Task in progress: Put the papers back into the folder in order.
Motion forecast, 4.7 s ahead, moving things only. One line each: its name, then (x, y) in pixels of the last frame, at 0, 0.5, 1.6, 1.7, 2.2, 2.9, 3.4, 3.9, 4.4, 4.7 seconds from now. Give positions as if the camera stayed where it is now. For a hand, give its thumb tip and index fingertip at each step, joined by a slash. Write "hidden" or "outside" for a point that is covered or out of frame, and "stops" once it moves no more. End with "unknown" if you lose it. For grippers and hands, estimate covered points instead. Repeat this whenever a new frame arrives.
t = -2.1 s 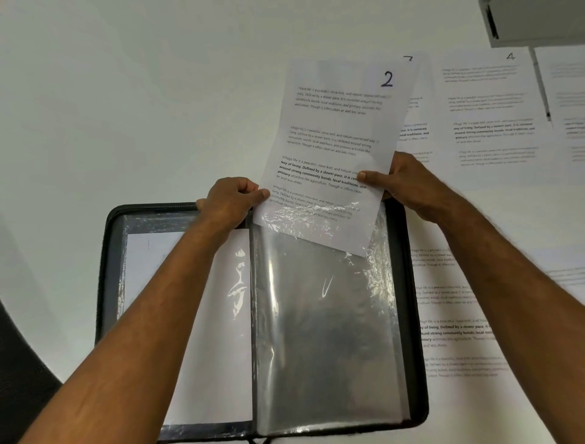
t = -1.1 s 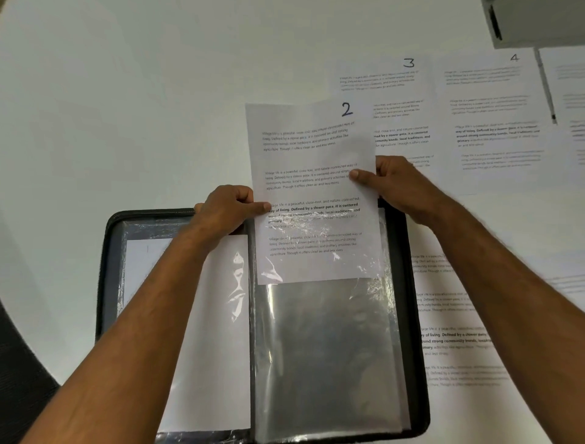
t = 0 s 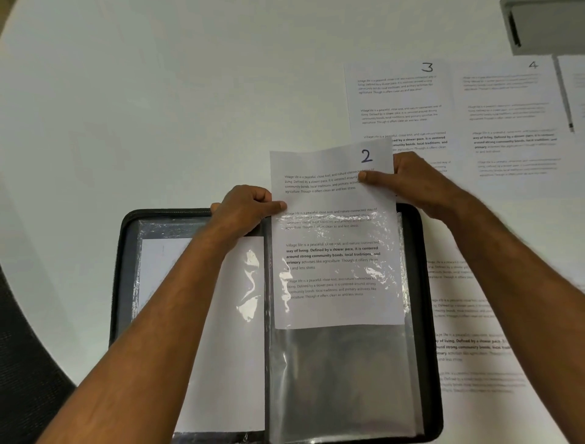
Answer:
printed sheet numbered 2: (335, 235) (337, 259) (334, 299) (334, 309) (332, 328) (333, 335) (334, 338) (300, 369) (197, 365) (184, 353)
left hand: (288, 200)/(270, 216) (288, 202)/(269, 216) (291, 209)/(284, 206) (290, 209)/(284, 206) (292, 214)/(284, 214) (291, 215)/(283, 217) (289, 241)/(278, 211) (261, 324)/(253, 283) (146, 284)/(186, 278) (118, 294)/(149, 301)
right hand: (360, 174)/(357, 172) (356, 180)/(358, 181) (335, 214)/(336, 217) (334, 222)/(333, 224) (336, 244)/(339, 241) (327, 213)/(343, 226) (368, 278)/(391, 249) (311, 314)/(300, 313) (194, 321)/(200, 301) (185, 335)/(184, 306)

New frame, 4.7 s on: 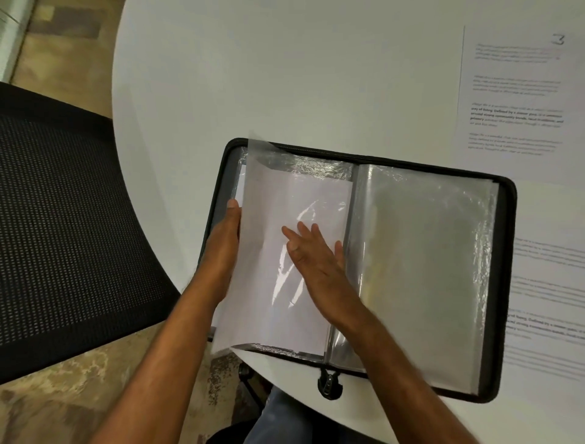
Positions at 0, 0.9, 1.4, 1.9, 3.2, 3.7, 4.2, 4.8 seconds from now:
printed sheet numbered 2: (285, 259) (278, 259) (272, 242) stops
printed sheet numbered 3: (516, 96) (516, 96) (516, 96) (516, 96) (511, 71) (500, 123) (538, 141) (549, 135)
black zip folder with clear sleeves: (347, 265) (338, 258) stops
left hand: (233, 199)/(256, 212) (306, 233)/(296, 194) (410, 210)/(410, 174) (474, 143)/(455, 108) (461, 109)/(471, 88) (432, 148)/(437, 133) (386, 213)/(388, 190) (402, 205)/(399, 175)
right hand: (291, 243)/(281, 225) (410, 245)/(427, 216) (467, 216)/(496, 188) (524, 150)/(566, 125) (559, 123)/outside (541, 147)/(542, 140) (570, 168)/(577, 158) (562, 167)/(564, 161)

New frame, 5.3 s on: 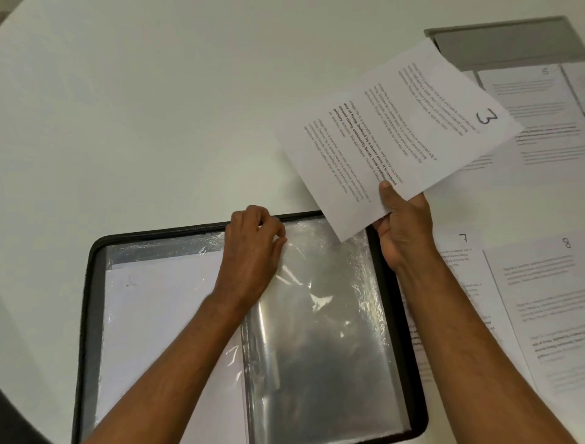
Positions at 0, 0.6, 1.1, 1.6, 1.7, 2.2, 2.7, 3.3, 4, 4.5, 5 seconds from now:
printed sheet numbered 3: (388, 137) (354, 111) (329, 128) (315, 145) (313, 146) (311, 150) (310, 154) (315, 150) (316, 154) (312, 151) (300, 165)
left hand: (279, 241)/(279, 235) (283, 232)/(283, 239) (288, 222)/(288, 229) (285, 220)/(287, 226) (277, 218)/(281, 225) (247, 203)/(246, 200) (247, 208)/(247, 216) (251, 210)/(247, 222) (252, 213)/(247, 223) (254, 218)/(238, 226) (247, 197)/(248, 206)
right hand: (379, 184)/(390, 168) (346, 166)/(357, 150) (339, 181)/(342, 162) (339, 187)/(336, 171) (339, 189)/(336, 172) (338, 188)/(332, 172) (341, 180)/(337, 167) (346, 180)/(342, 166) (349, 178)/(346, 164) (347, 178)/(344, 163) (334, 188)/(328, 175)

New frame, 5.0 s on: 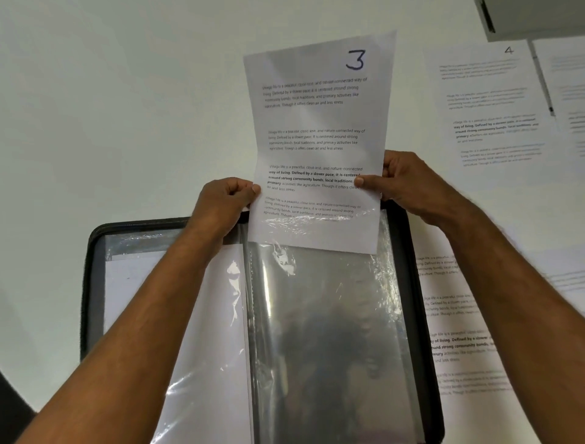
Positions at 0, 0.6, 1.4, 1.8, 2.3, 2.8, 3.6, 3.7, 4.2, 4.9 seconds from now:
printed sheet numbered 3: (318, 151) (309, 186) (315, 217) (315, 236) (321, 250) (321, 268) (322, 292) (322, 293) (325, 315) (323, 346)
left hand: (258, 187)/(259, 196) (259, 198)/(250, 206) (255, 191)/(249, 207) (257, 194)/(248, 208) (257, 191)/(249, 205) (259, 192)/(253, 204) (268, 203)/(267, 203) (268, 204)/(268, 200) (278, 212)/(266, 218) (277, 210)/(266, 217)
right hand: (356, 180)/(350, 164) (344, 165)/(341, 169) (344, 178)/(339, 176) (342, 174)/(339, 177) (341, 182)/(340, 187) (342, 182)/(353, 193) (334, 202)/(326, 196) (334, 203)/(325, 197) (328, 218)/(320, 217) (322, 231)/(323, 246)

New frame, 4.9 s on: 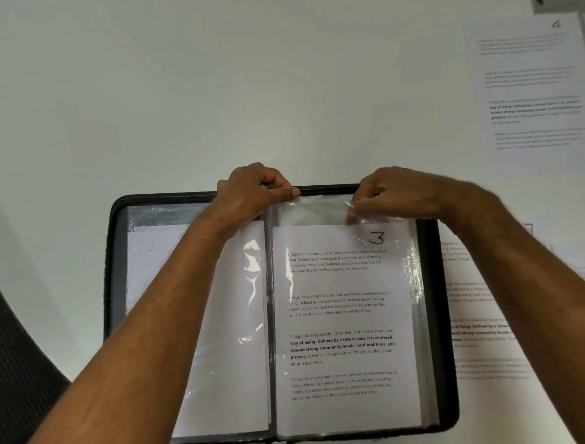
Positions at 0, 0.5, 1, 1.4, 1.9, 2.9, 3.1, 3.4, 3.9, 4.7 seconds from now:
printed sheet numbered 3: (345, 325) (346, 327) (352, 333) (298, 346) (196, 341) (195, 319) stops
printed sheet numbered 4: (531, 90) (531, 90) (531, 90) (531, 90) (531, 90) (531, 90) (531, 90) (531, 90) (531, 90) (526, 73)
black zip folder with clear sleeves: (271, 313) (271, 313) (272, 313) (265, 324) (277, 314) (273, 310) stops
left hand: (301, 187)/(289, 194) (301, 196)/(291, 198) (297, 280)/(280, 238) (246, 274)/(257, 251) (112, 259)/(167, 259) (298, 280)/(290, 245) (338, 252)/(331, 216) (417, 196)/(408, 160) (478, 143)/(459, 109) (518, 115)/(481, 76)
right hand: (350, 209)/(348, 225) (376, 208)/(409, 171) (402, 303)/(381, 296) (315, 316)/(296, 290) (191, 369)/(186, 333) (330, 298)/(337, 262) (375, 273)/(388, 240) (457, 217)/(471, 188) (548, 142)/outside (546, 130)/(576, 115)

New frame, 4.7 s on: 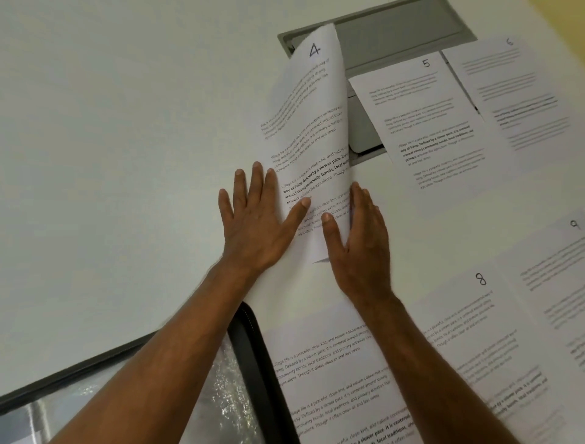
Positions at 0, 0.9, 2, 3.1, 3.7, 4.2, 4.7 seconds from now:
printed sheet numbered 4: (306, 151) (326, 167) (243, 269) (234, 214) (209, 189) (175, 182) (134, 222)
left hand: (303, 202)/(264, 165) (292, 222)/(259, 178) (106, 389)/(116, 358) (118, 421)/(108, 380) (106, 404)/(112, 406) (100, 410)/(111, 410) (97, 396)/(111, 394)
right hand: (331, 213)/(359, 184) (362, 174)/(371, 172) (259, 327)/(263, 315) (226, 300)/(236, 286) (197, 280)/(208, 264) (169, 265)/(176, 251) (151, 290)/(155, 268)

